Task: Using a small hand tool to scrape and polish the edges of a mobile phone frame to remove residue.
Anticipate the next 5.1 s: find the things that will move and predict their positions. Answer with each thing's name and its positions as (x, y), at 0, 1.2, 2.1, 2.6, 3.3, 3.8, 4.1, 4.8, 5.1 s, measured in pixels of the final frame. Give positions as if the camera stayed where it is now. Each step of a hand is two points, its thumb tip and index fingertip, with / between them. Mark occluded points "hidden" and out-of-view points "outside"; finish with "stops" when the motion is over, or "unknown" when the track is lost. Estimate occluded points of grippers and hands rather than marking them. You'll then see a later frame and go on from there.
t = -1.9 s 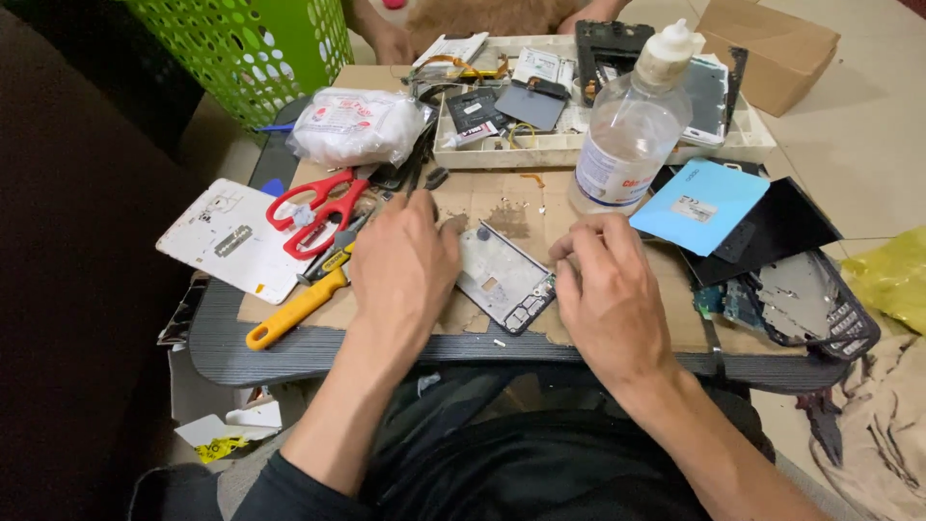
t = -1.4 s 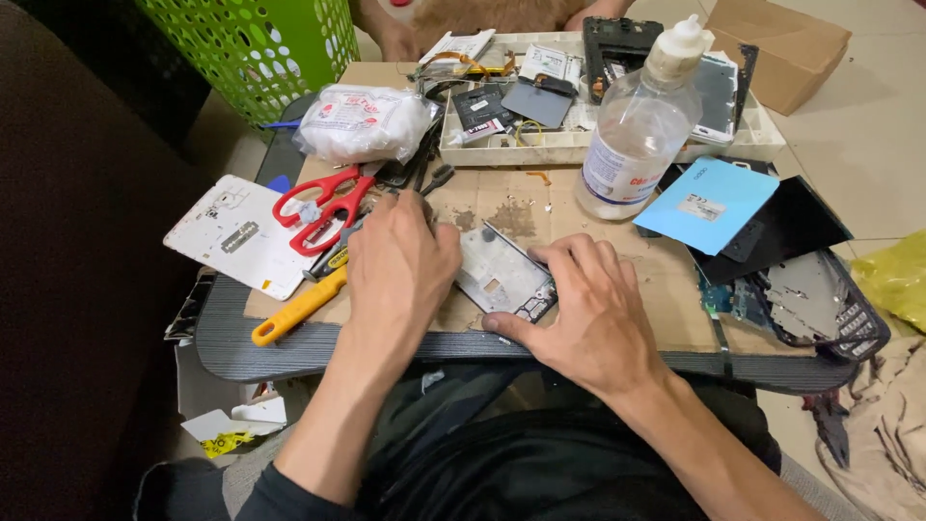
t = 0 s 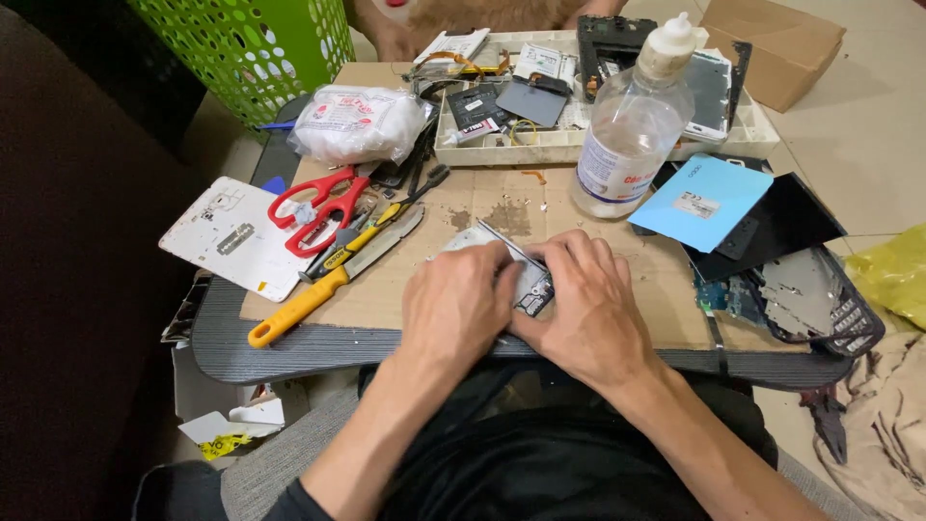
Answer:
silver phone frame: (509, 271) (514, 275) (514, 273) (519, 273) (513, 245) stops
small metal scraper blade: hidden hidden hidden hidden (466, 233) (496, 264) (493, 263) (481, 252) (507, 256)
left hand: (514, 270)/(508, 272) (491, 250)/(485, 254) (499, 254)/(493, 254) (507, 264)/(503, 263) (481, 238)/(474, 237) (511, 265)/(510, 269) (502, 263)/(498, 266) (486, 249)/(483, 250) (502, 265)/(493, 269)
right hand: (499, 312)/(528, 254) (493, 311)/(531, 254) (493, 314)/(533, 253) (495, 317)/(534, 254) (507, 282)/(543, 233) (509, 282)/(553, 223) (511, 276)/(553, 216) (508, 280)/(551, 225) (508, 280)/(552, 224)

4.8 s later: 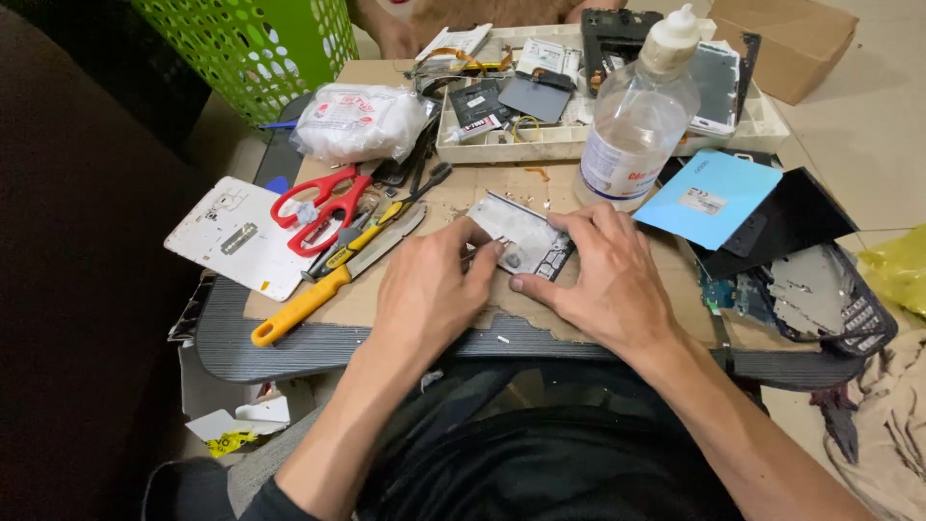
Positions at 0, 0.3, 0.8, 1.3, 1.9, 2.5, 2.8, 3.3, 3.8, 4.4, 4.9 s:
small metal scraper blade: (483, 252) (509, 255) (510, 250) hidden hidden hidden hidden hidden hidden hidden hidden
left hand: (488, 249)/(485, 249) (504, 265)/(495, 269) (502, 270)/(492, 275) (504, 260)/(500, 263) (502, 252)/(495, 252) (512, 260)/(509, 262) (493, 247)/(487, 249) (487, 239)/(478, 242) (493, 242)/(488, 248) (477, 223)/(472, 222) (492, 235)/(484, 235)

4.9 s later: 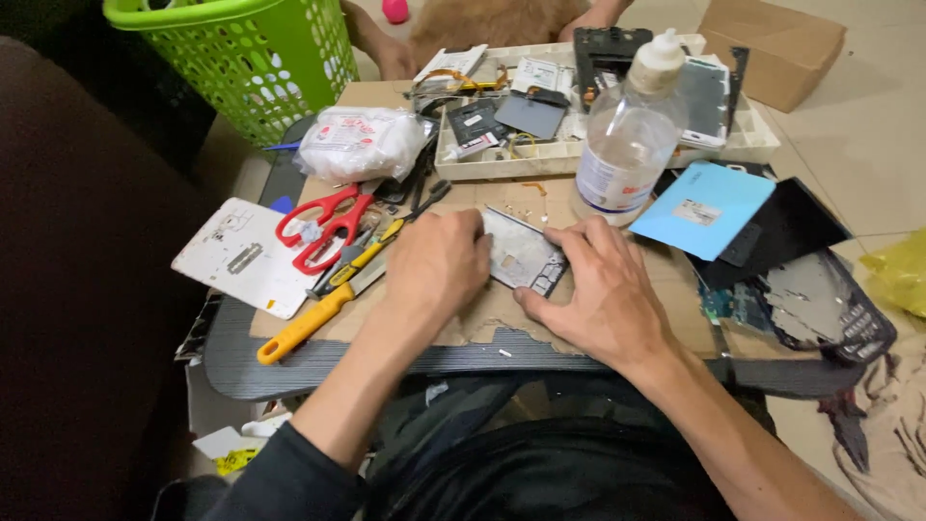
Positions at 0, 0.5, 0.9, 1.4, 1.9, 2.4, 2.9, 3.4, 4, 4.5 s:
silver phone frame: (515, 252) (516, 252) (515, 250) (514, 249) (515, 250) (532, 234) (527, 237) (532, 240) stops
small metal scraper blade: hidden hidden hidden hidden hidden (454, 209) (455, 221) (473, 248) hidden hidden
left hand: (492, 248)/(484, 248) (489, 247)/(481, 247) (480, 236)/(471, 236) (481, 235)/(472, 237) (488, 229)/(480, 228) (454, 218)/(445, 219) (460, 233)/(444, 235) (485, 247)/(476, 260) (506, 259)/(495, 268) (503, 247)/(491, 250)
right hand: (517, 298)/(550, 237) (518, 295)/(553, 236) (518, 294)/(551, 237) (518, 294)/(552, 238) (522, 299)/(551, 239) (532, 279)/(575, 216) (523, 283)/(567, 239) (510, 308)/(566, 218) (513, 297)/(567, 224) (513, 289)/(561, 241)

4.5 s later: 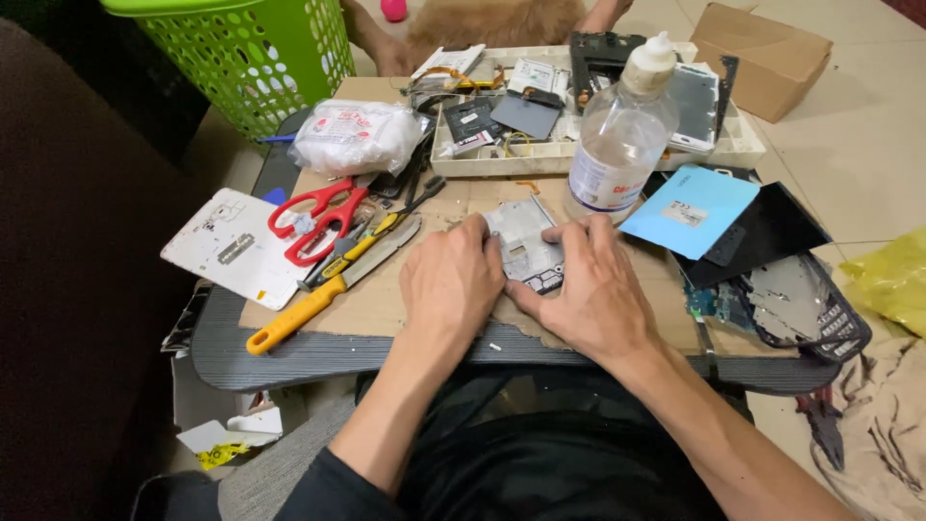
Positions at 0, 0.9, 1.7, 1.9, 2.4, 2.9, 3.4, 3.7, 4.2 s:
silver phone frame: (524, 243) (516, 243) (514, 253) (509, 255) (494, 255) stops
left hand: (495, 244)/(483, 247) (494, 249)/(478, 256) (485, 246)/(466, 243) (477, 246)/(467, 245) (476, 247)/(469, 252) (471, 248)/(458, 252) (479, 256)/(467, 262) (483, 257)/(469, 260) (483, 244)/(469, 250)
right hand: (504, 285)/(552, 239) (488, 282)/(547, 228) (497, 296)/(539, 254) (491, 301)/(524, 248) (503, 256)/(496, 243) (502, 257)/(505, 217) stops

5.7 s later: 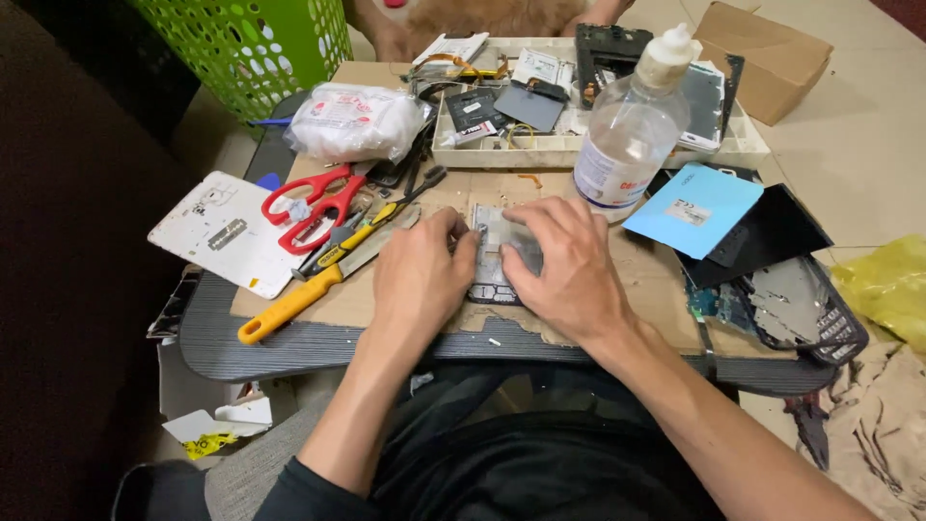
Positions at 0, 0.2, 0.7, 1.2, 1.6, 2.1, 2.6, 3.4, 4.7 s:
silver phone frame: (499, 255) (507, 255) (524, 256) (527, 254) (539, 252) (518, 258) (506, 258) stops
small metal scraper blade: (472, 236) (477, 242) (497, 239) (510, 231) (518, 236) (496, 239) (484, 241) (462, 215) (454, 223)
left hand: (474, 238)/(464, 247) (483, 246)/(475, 247) (505, 243)/(493, 237) (514, 245)/(497, 247) (526, 249)/(510, 244) (503, 248)/(490, 241) (487, 253)/(477, 241) (471, 222)/(469, 196) (464, 211)/(471, 221)
right hand: (504, 247)/(506, 219) (504, 249)/(501, 225) (517, 249)/(522, 227) (522, 250)/(514, 221) (528, 243)/(521, 217) (509, 243)/(508, 223) (495, 248)/(495, 227) (508, 237)/(509, 228) (507, 240)/(501, 233)

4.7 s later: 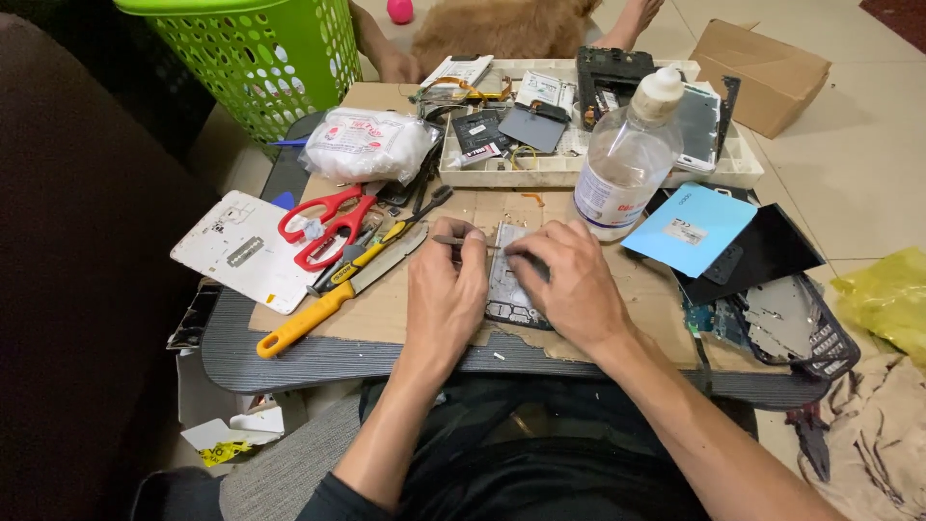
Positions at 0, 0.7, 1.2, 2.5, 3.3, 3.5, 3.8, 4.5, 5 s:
silver phone frame: (511, 279) (511, 280) (505, 277) (533, 278) stops
yellow and black toothbrush: (383, 242) (383, 242) (383, 242) (646, 200) hidden hidden hidden hidden (792, 378)
left hand: (476, 232)/(481, 241) (479, 232)/(483, 240) (433, 241)/(452, 230) (523, 196)/(557, 192) (432, 199)/(457, 229) (431, 200)/(458, 230) (432, 199)/(459, 230) stops
right hand: (517, 258)/(510, 251) (513, 263)/(511, 249) (505, 265)/(509, 263) (639, 272)/(626, 250) (801, 367)/(790, 368) (793, 370)/(786, 367) (784, 385)/(782, 378) (787, 400)/(795, 390) (767, 386)/(791, 391)

